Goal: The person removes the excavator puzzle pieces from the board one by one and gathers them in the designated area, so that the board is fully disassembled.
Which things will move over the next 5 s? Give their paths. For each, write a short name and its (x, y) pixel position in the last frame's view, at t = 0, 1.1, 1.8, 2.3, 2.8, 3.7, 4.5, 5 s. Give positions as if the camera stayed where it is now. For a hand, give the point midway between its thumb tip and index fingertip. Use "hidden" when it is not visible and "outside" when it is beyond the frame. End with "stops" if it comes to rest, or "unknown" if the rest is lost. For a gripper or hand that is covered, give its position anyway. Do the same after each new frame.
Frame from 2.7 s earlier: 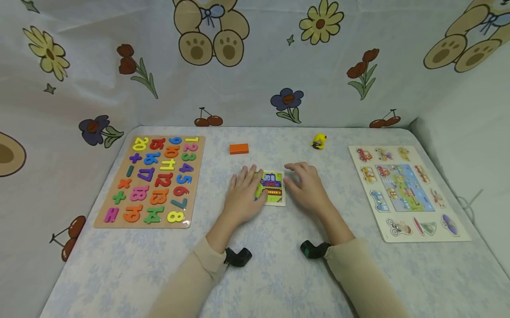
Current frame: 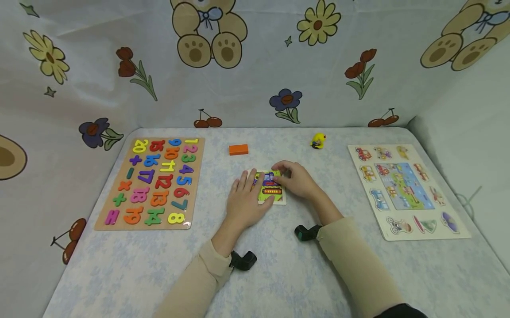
green and purple corner jigsaw piece (excavator cab rear): (277, 174) (277, 172) (289, 166) (313, 163) (327, 163) stops
right hand: (276, 173) (276, 171) (291, 165) (316, 162) (330, 160) (333, 163) (333, 161) (316, 160)

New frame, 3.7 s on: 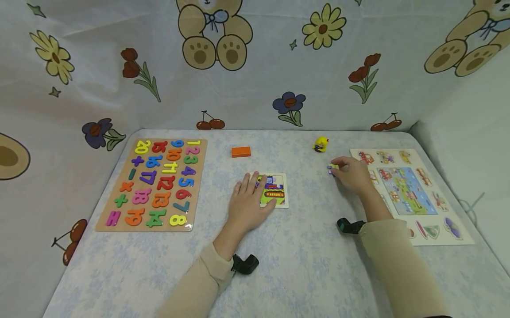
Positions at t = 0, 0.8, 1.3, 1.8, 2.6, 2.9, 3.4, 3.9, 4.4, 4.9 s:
right hand: (336, 167) (336, 165) (319, 164) (288, 168) (274, 180) (275, 182) (275, 181) (273, 178) stops

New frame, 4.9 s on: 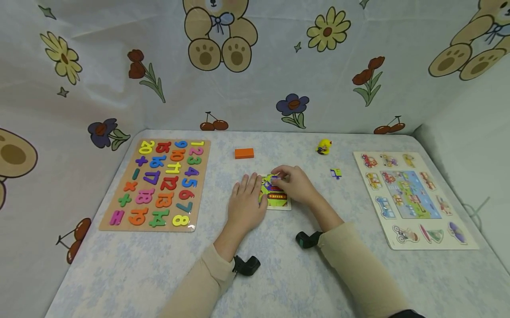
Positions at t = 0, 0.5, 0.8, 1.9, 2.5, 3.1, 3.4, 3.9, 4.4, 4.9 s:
green and blue edge jigsaw piece (excavator cab window): (273, 178) (284, 170) (298, 167) (316, 166) stops
right hand: (275, 178) (288, 170) (303, 166) (321, 166) (321, 166) (322, 168) (322, 170) (319, 170) (303, 171) (274, 179)

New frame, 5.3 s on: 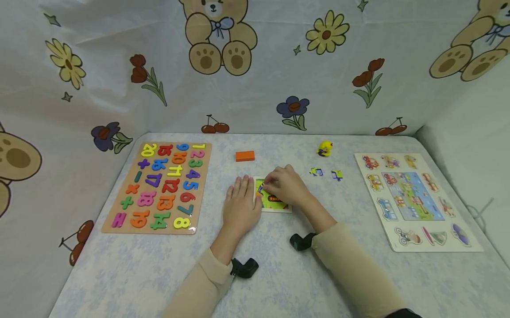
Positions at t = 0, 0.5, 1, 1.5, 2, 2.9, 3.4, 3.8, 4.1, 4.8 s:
green corner jigsaw piece (excavator arm): (261, 184) (261, 184) (261, 182) (261, 181) (261, 180) (304, 168) stops
right hand: (268, 186) (268, 187) (265, 182) (264, 181) (263, 179) (306, 167) (305, 169) (305, 169) (305, 169) (294, 178)

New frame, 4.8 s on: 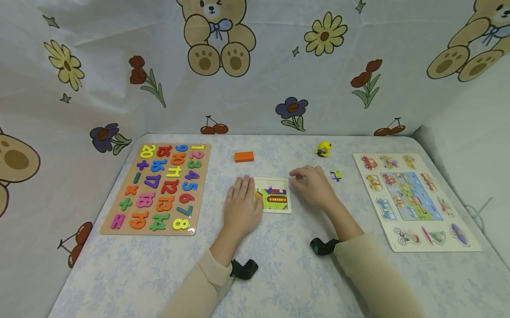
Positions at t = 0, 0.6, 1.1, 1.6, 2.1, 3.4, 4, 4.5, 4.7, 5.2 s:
purple and red edge jigsaw piece (excavator rear body): (282, 193) (282, 193) (282, 193) (283, 192) (282, 191) (310, 186) (341, 189) stops
right hand: (293, 179) (287, 193) (286, 194) (283, 194) (282, 193) (312, 187) (344, 190) stops

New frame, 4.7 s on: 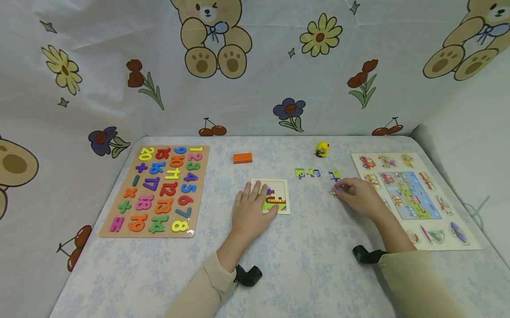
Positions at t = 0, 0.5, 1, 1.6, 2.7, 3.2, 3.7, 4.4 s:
purple and orange jigsaw piece (excavator body and track): (271, 193) (271, 193) (271, 193) (271, 193) (269, 192) (270, 191) (279, 188) (321, 187)
right hand: (339, 190) (340, 190) (331, 185) (295, 186) (271, 192) (270, 190) (279, 186) (323, 183)

